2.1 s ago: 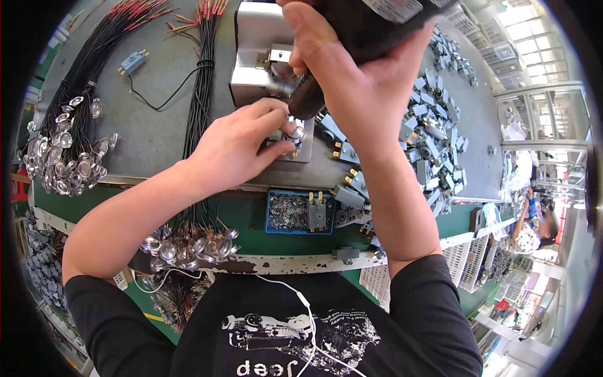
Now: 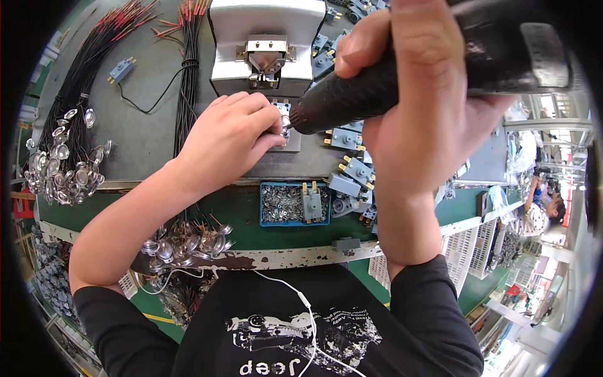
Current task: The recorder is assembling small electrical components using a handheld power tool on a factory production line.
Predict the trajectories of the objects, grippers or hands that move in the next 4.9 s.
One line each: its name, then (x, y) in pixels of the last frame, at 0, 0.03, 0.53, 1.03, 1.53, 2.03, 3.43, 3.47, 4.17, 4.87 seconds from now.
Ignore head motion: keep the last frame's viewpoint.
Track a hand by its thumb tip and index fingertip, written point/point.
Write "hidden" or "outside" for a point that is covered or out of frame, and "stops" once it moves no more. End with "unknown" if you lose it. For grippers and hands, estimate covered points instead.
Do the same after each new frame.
black electric screwdriver: (433, 61) (434, 62) (425, 56) (377, 34) (357, 35) (384, 9) stops
blue-gray thermostat with sensor wire: (282, 123) (282, 123) (282, 123) (282, 123) (282, 123) (266, 79) (126, 59) stops
blue-gray thermostat housing: (312, 204) (312, 204) (312, 204) (312, 204) (312, 204) (312, 204) (280, 119) stops
metal sensor disc with black wire: hidden hidden hidden hidden hidden hidden (271, 238) (271, 239) (299, 192) (329, 143)
left hand: (277, 138)/(268, 129) (278, 137)/(269, 127) (281, 136)/(276, 115) (280, 140)/(278, 111) (281, 141)/(282, 109) (223, 84)/(227, 50) (213, 158)/(213, 147) (213, 158)/(213, 147) (243, 157)/(241, 142) (235, 151)/(253, 137)
right hand: (326, 3)/outside (319, 6)/outside (307, 30)/(326, 10) (244, 63)/(265, 19) (235, 54)/outside (329, 207)/(311, 190) (285, 144)/(286, 121) (284, 144)/(286, 121) (295, 215)/(287, 170) (313, 166)/(304, 127)

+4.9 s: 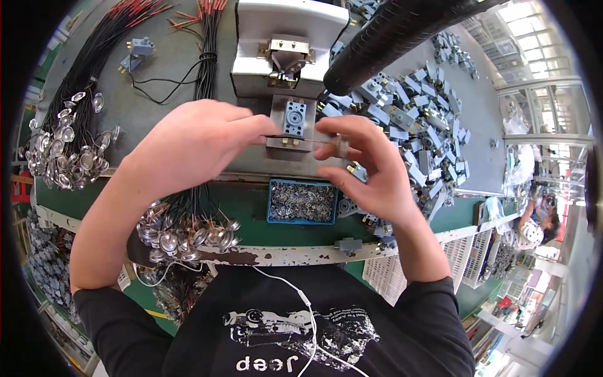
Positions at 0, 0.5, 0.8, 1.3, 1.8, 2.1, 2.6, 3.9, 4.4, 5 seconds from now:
black electric screwdriver: (405, 26) (405, 26) (405, 26) (405, 26) (405, 26) (405, 26) (403, 35) outside (381, 15) (345, 9)
metal sensor disc with black wire: (339, 145) (340, 112) (322, 125) (325, 153) (294, 167) (282, 136) (298, 118) (297, 120) stops
left hand: (246, 147)/(266, 135) (269, 142)/(270, 129) (266, 141)/(267, 133) (260, 145)/(282, 139) (258, 174)/(275, 180) (263, 160)/(269, 143) (280, 133)/(282, 120) (289, 141)/(283, 124) (286, 139)/(284, 120) (289, 138)/(286, 119)
right hand: (323, 166)/(317, 128) (332, 125)/(345, 95) (337, 118)/(315, 109) (318, 167)/(308, 135) (295, 167)/(280, 152) (343, 130)/(337, 108) (429, 11)/outside unknown

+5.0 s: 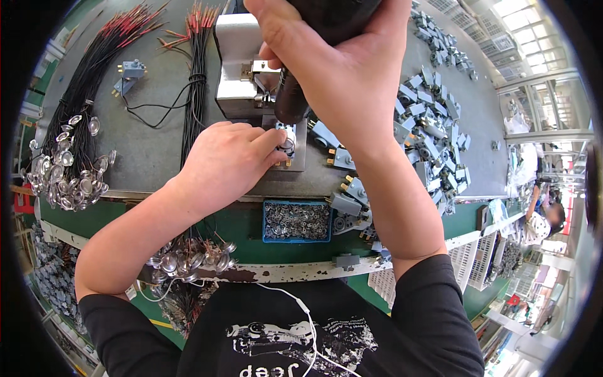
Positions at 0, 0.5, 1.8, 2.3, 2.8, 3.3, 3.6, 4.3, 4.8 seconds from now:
black electric screwdriver: (325, 24) (318, 25) (385, 67) (389, 28) outside (406, 51) (427, 74) (380, 51) (392, 65)
left hand: (280, 159)/(276, 139) (278, 159)/(271, 141) (280, 180)/(288, 165) (288, 234)/(290, 228) (289, 227)/(305, 223) (280, 161)/(276, 152) (283, 158)/(277, 142) (281, 155)/(281, 126) (282, 160)/(282, 131)
right hand: (244, 11)/outside (241, 12)/outside (361, 52)/(415, 18) outside outside (313, 13)/outside (286, 49)/outside (280, 47)/(296, 34) (310, 43)/(308, 53)

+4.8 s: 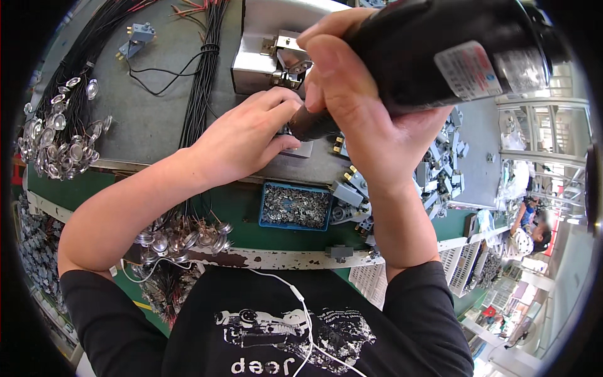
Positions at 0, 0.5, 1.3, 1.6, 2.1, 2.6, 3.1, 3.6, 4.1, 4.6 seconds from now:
black electric screwdriver: (415, 64) (444, 63) (456, 46) stops
blue-gray thermostat housing: (289, 135) (287, 136) (138, 23) stops
blue-gray thermostat housing: (356, 147) (356, 147) (346, 147) (349, 153) (291, 129) (297, 125) stops
bundle of black sensor wires: (194, 127) (194, 127) (194, 127) (194, 127) (194, 127) (194, 127) (194, 127) (179, 146) (184, 143) (192, 135)
left hand: (290, 142)/(293, 112) (270, 158)/(293, 132) (164, 172)/(169, 168) (178, 144)/(188, 135) (180, 135)/(189, 130) (185, 121)/(180, 110) (171, 169)/(154, 166) (166, 158)/(163, 164) (171, 164)/(160, 162) (173, 164)/(164, 162)
right hand: (374, 22)/(360, 32) (446, 32)/(464, 26) (354, 157)/(352, 140) (344, 165)/(345, 139) (288, 140)/(293, 125) (289, 143)/(296, 99) (211, 170)/(198, 153) (171, 142)/(174, 161) (183, 141)/(184, 154) (207, 155)/(196, 141)

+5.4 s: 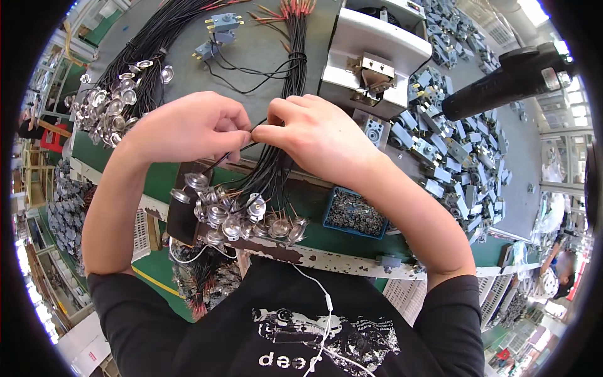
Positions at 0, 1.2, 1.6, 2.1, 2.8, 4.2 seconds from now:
metal sensor disc with black wire: (196, 181) (189, 191) (409, 188) (399, 169) (397, 166) (372, 126)
left hand: (244, 138)/(239, 141) (220, 166)/(250, 142) (228, 181)/(252, 158) (340, 153)/(349, 143) (346, 154)/(364, 151) (356, 148)/(359, 133)
right hand: (284, 144)/(262, 136) (281, 141)/(271, 135) (357, 187)/(377, 139) (381, 173)/(387, 143) (388, 178)/(384, 143) (444, 149)/(455, 115)

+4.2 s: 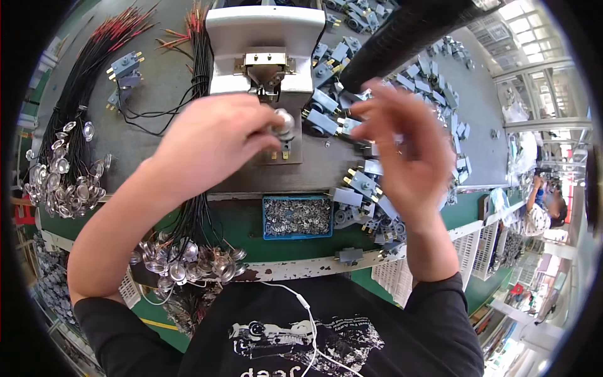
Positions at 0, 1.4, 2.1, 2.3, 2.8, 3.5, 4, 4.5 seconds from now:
black electric screwdriver: (415, 28) outside (354, 8) (332, 15) (417, 16) outside (372, 8) outside
metal sensor disc with black wire: (283, 123) (287, 135) (284, 138) (283, 139) (282, 136) (285, 135) stops

